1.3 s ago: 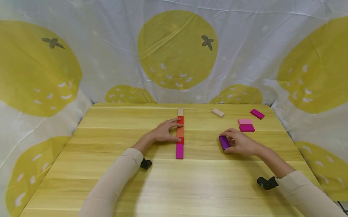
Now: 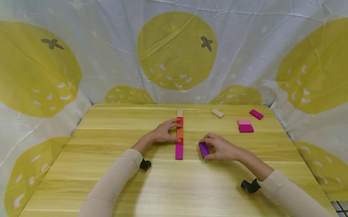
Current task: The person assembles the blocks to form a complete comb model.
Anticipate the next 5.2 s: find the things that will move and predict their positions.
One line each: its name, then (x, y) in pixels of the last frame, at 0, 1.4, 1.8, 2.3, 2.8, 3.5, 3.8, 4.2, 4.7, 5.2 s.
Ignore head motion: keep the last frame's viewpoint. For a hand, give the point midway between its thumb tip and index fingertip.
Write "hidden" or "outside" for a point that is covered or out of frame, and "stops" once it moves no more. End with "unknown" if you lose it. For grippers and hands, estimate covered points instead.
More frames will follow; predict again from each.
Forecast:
purple block: (204, 150) (181, 168) stops
natural wood block: (217, 113) (217, 113) (217, 113) (217, 113) (217, 113) (217, 113) (217, 113) (217, 113) (218, 113) (211, 109)
right hand: (198, 152) (176, 170) (177, 171) (176, 170) (176, 170) (197, 136) (208, 121) (213, 111) (214, 113) (208, 108)

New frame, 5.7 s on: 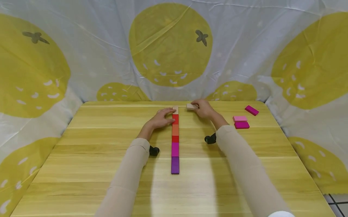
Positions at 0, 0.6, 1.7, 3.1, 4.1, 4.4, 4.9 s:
natural wood block: (192, 107) (185, 107) stops
right hand: (189, 106) (182, 107) (183, 105) (217, 110) (236, 127) (236, 127) (232, 123)

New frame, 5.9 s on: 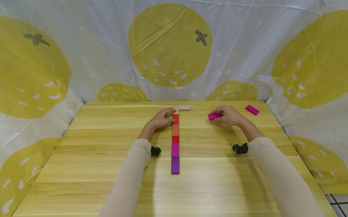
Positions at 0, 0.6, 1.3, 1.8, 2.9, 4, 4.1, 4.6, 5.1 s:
magenta block: (215, 116) (202, 116) (189, 114) (185, 115) stops
right hand: (210, 117) (197, 116) (183, 115) (180, 115) (179, 115) (200, 111) (204, 110) (221, 112) (232, 117)

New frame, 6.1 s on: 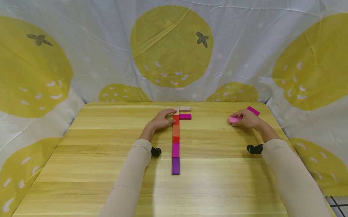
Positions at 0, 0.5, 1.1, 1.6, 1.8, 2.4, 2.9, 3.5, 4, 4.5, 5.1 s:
light pink block: (235, 121) (224, 119) (212, 121) (200, 123) (195, 125) (187, 125) stops
right hand: (228, 121) (217, 121) (206, 122) (193, 125) (187, 126) (180, 126) (179, 126) (178, 126) (189, 121) (216, 113) (241, 110)

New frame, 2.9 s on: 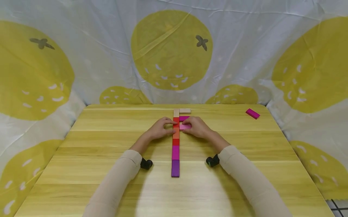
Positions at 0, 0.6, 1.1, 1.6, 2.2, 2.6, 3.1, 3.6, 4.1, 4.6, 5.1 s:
magenta block: (253, 114) (253, 114) (253, 114) (253, 114) (253, 114) (253, 114) (251, 114) (249, 114) (239, 115) (227, 118) (215, 123)
left hand: (173, 128) (172, 128) (172, 130) (173, 140) (172, 145) stops
right hand: (179, 128) (178, 128) (189, 123) (216, 115) (241, 113) (249, 113) (251, 115) (247, 114) (238, 116) (226, 119) (215, 125)

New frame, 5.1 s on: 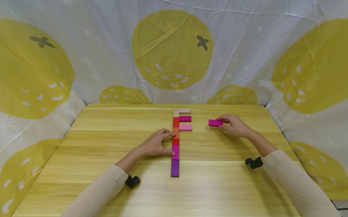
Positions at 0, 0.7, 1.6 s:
magenta block: (215, 123) (197, 132) (186, 137)
right hand: (215, 125) (196, 133) (185, 137)

